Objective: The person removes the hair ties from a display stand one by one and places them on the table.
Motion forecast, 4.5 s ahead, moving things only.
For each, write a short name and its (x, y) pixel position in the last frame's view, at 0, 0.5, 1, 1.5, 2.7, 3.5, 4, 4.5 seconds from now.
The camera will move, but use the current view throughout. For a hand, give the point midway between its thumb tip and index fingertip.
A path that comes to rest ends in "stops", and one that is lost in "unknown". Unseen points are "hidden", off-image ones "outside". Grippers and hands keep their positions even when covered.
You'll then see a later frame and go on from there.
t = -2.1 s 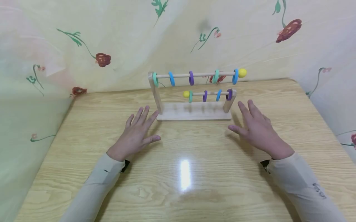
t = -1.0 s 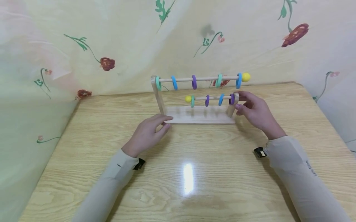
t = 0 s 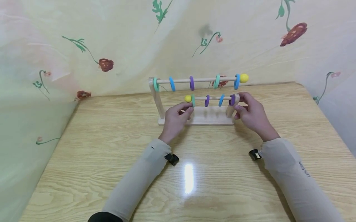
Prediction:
mint green hair tie: (193, 101) (197, 105) (191, 103) (182, 101) (183, 116) (165, 132) (163, 128) (163, 127)
left hand: (199, 107) (206, 113) (199, 110) (191, 106) (185, 115) (169, 137) (168, 133) (168, 132)

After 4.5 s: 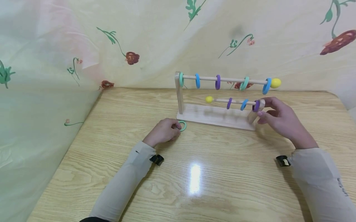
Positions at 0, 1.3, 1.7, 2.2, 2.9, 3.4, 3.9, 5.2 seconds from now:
purple hair tie: (229, 104) (229, 104) (229, 104) (229, 104) (232, 108) (220, 102) (209, 101) (194, 130)
left hand: (186, 132) (188, 129) (207, 119) (231, 112) (238, 115) (228, 108) (217, 106) (199, 133)

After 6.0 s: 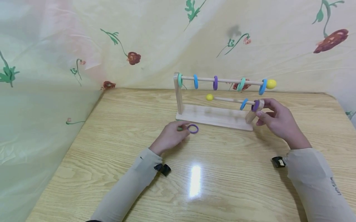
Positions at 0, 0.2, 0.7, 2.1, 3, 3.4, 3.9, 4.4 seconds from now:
left hand: (197, 128) (201, 131) (206, 140) (217, 134) (244, 111) (251, 112) (253, 115) (248, 113)

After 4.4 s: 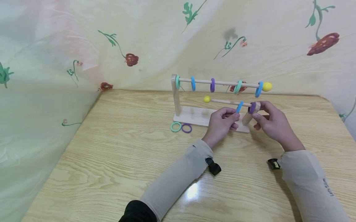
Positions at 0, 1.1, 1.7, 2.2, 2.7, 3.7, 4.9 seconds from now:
blue hair tie: (239, 108) (206, 100) (203, 101) (211, 120) (204, 128) (197, 130) (197, 130)
left hand: (245, 114) (215, 104) (212, 107) (216, 126) (208, 133) (217, 137) (226, 143)

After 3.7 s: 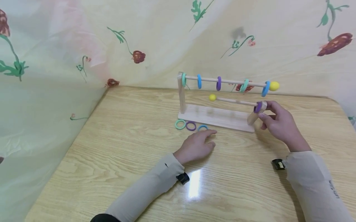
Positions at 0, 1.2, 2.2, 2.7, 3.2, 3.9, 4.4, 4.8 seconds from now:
purple hair tie: (258, 107) (258, 107) (259, 107) (259, 110) (256, 111) (250, 106) (233, 101) (226, 100)
left hand: (222, 137) (230, 142) (265, 112) (263, 121) (258, 120) (254, 110) (242, 106) (235, 105)

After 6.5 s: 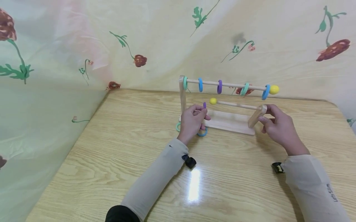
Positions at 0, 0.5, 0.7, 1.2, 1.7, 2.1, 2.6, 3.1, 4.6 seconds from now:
purple hair tie: (205, 107) (217, 127) (217, 135) (218, 135) (213, 133) stops
left hand: (213, 111) (222, 131) (224, 137) (227, 148) (231, 153) (228, 149) (223, 149) (211, 139) (188, 84)
right hand: (266, 112) (266, 111) (266, 111) (266, 111) (266, 111) (266, 111) (266, 112) (266, 112) (276, 105)

